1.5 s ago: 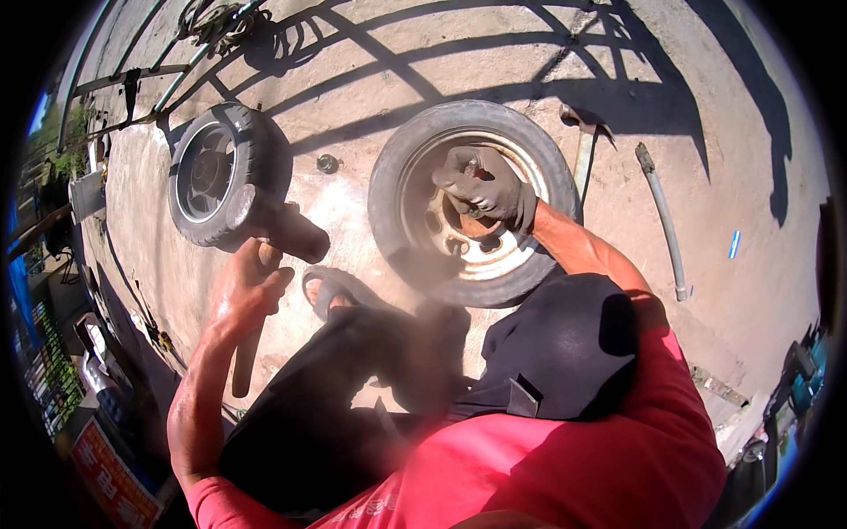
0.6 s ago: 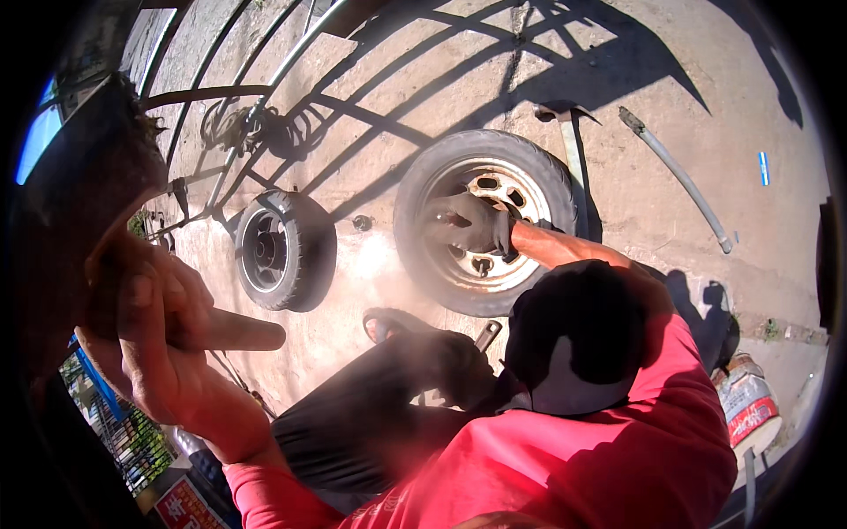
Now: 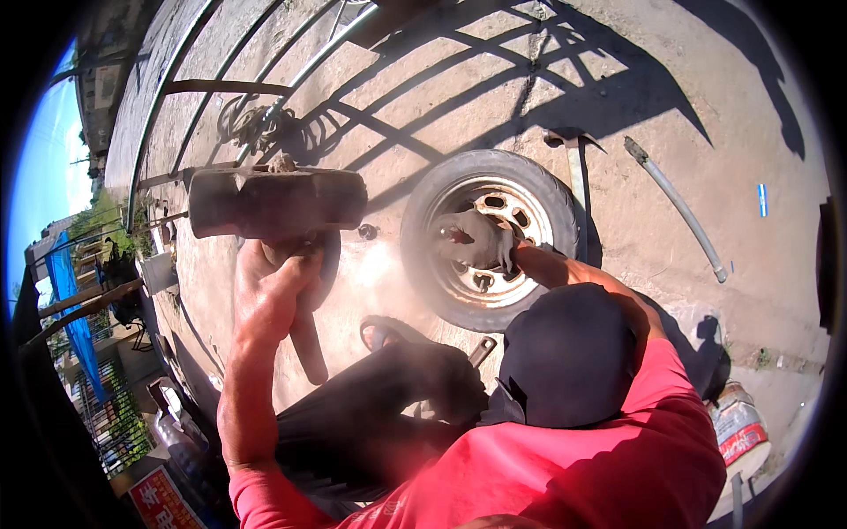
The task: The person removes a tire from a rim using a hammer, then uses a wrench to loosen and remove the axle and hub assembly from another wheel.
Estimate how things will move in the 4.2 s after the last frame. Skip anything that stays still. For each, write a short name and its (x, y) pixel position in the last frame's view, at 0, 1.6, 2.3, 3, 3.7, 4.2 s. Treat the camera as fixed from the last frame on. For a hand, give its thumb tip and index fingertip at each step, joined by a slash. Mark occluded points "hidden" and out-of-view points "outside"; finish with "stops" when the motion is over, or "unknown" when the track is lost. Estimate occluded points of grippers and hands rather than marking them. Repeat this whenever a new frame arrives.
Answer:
sledgehammer with wooden handle: (282, 238) (352, 247) (320, 313) (318, 332) stops
rusty steel wheel with tire: (490, 239) (490, 239) (497, 240) (409, 234) (335, 240) (337, 229)
long red-handled screwdriver: (458, 235) (466, 236) (582, 211) (437, 143) (544, 202) (586, 226)
left hand: (316, 244)/(317, 230) (367, 282)/(356, 261) (311, 334)/(305, 324) (416, 214)/(384, 150) (309, 216)/(279, 171) (305, 203)/(273, 159)
right hand: (440, 243)/(428, 242) (450, 232)/(436, 233) (565, 215)/(574, 219) (414, 172)/(412, 158) (514, 172)/(507, 171) (559, 191)/(551, 185)

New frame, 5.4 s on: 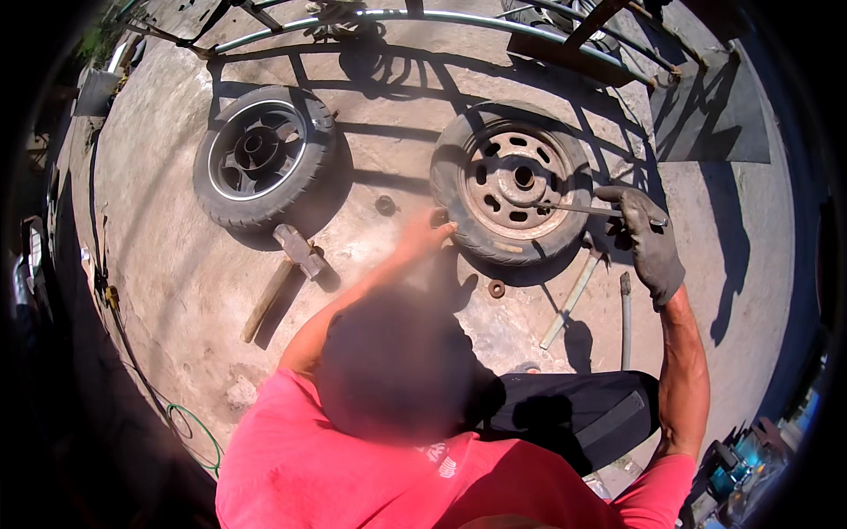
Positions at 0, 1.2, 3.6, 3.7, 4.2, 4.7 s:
long red-handled screwdriver: (596, 212) (448, 207) (585, 190) (586, 191) (581, 192) (535, 214)
small dark metal bushing: (385, 205) (387, 203) (524, 172) stops
left hand: (452, 226)/(441, 211) (430, 267)/(431, 259) stops
right hand: (623, 197)/(603, 197) (472, 196)/(456, 203) (640, 196)/(617, 194) (641, 198)/(618, 196) (593, 192)/(586, 190) (534, 231)/(538, 224)

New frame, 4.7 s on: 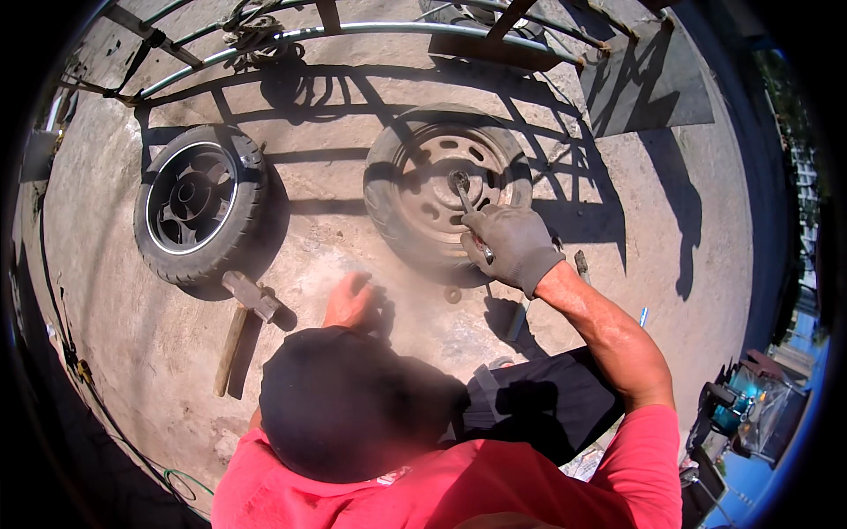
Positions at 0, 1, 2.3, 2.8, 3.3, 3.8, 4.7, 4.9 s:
sledgehammer with wooden handle: (241, 317) (241, 317) (259, 291) (379, 187) (410, 169) (449, 123) (453, 91) (435, 126)
long red-handled screwdriver: (472, 218) (488, 211) (537, 196) (537, 197) (536, 195) (531, 189) (529, 187) (521, 186)
left hand: (373, 285)/(372, 279) (361, 287)/(362, 280) (290, 329)/(281, 321) (394, 224)/(389, 203) (411, 201)/(409, 187) (476, 169)/(473, 144) (471, 134)/(466, 122) (452, 154)/(446, 133)
right hand: (474, 235)/(477, 226) (486, 228)/(487, 215) (536, 194)/(533, 194) (540, 194)/(538, 195) (539, 193)/(537, 197) (535, 189)/(533, 188) (526, 191)/(523, 188) (518, 191)/(516, 193)

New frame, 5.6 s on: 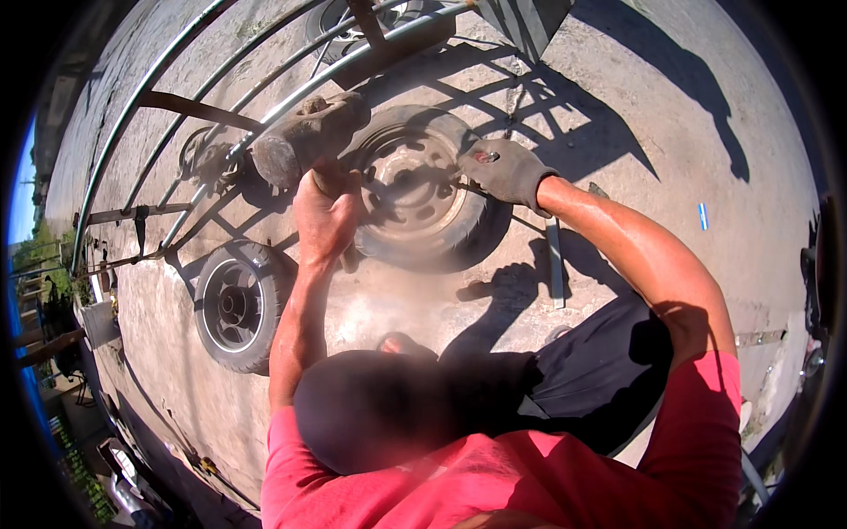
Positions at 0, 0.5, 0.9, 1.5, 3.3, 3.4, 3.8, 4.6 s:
sledgehammer with wooden handle: (315, 161) (351, 187) (382, 187) (327, 306) (319, 309) stops
rusty steel wheel with tire: (408, 186) (408, 186) (408, 186) (408, 186) (338, 189) (336, 190) (331, 197) (339, 188)
long red-handled screwdriver: (468, 163) (458, 185) (460, 185) (483, 169) (586, 120) (588, 125) (633, 229) (605, 282)
left hand: (351, 180)/(348, 175) (372, 214)/(368, 207) (392, 211)/(383, 197) (336, 323)/(332, 325) (273, 168)/(268, 159) (267, 170)/(263, 164) (259, 181)/(263, 172) (250, 158)/(264, 153)
right hand: (463, 160)/(470, 160) (460, 196)/(465, 186) (460, 192)/(467, 186) (489, 171)/(487, 171) (597, 105)/(587, 113) (604, 112)/(593, 120) (661, 232)/(644, 228) (615, 309)/(599, 307)

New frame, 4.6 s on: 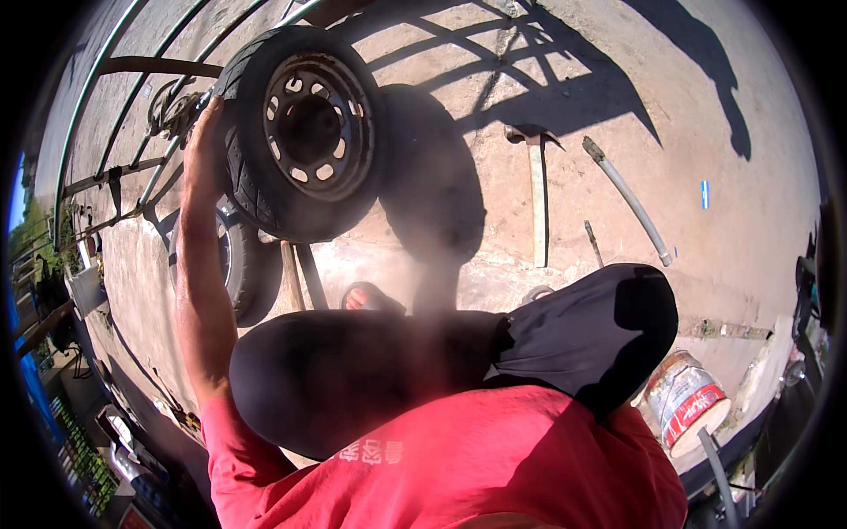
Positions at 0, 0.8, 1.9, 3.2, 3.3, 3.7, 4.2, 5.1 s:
rusty steel wheel with tire: (303, 132) (415, 122) (370, 122) hidden hidden hidden hidden hidden
left hand: (205, 110)/(222, 103) (324, 132)/(327, 125) (306, 232)/(334, 226) unknown
right hand: (602, 274)/(585, 270) (433, 77)/(461, 45) (481, 62)/(518, 48) unknown

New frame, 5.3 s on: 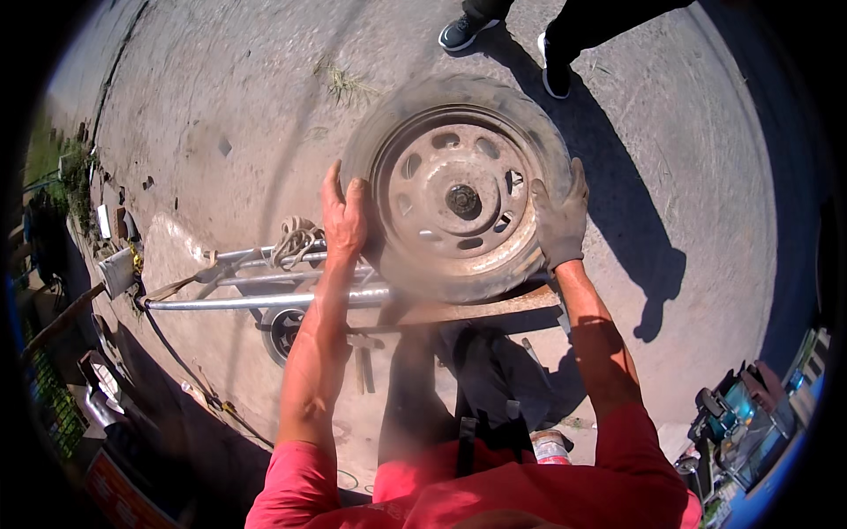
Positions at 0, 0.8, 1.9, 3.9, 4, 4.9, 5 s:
rusty steel wheel with tire: (458, 192) (393, 237) (510, 152) (342, 443) stops
left hand: (355, 179)/(336, 160) (366, 375)/(359, 364) (437, 348)/(442, 346) (402, 442)/(402, 438) (394, 450)/(393, 445) (376, 468)/(378, 461) (376, 467)/(378, 460)
right hand: (532, 185)/(578, 161) (546, 198)/(587, 187) (633, 145)/(633, 136) (392, 415)/(391, 405) (385, 423)/(382, 414) (375, 432)/(376, 424) (373, 432)/(375, 426)

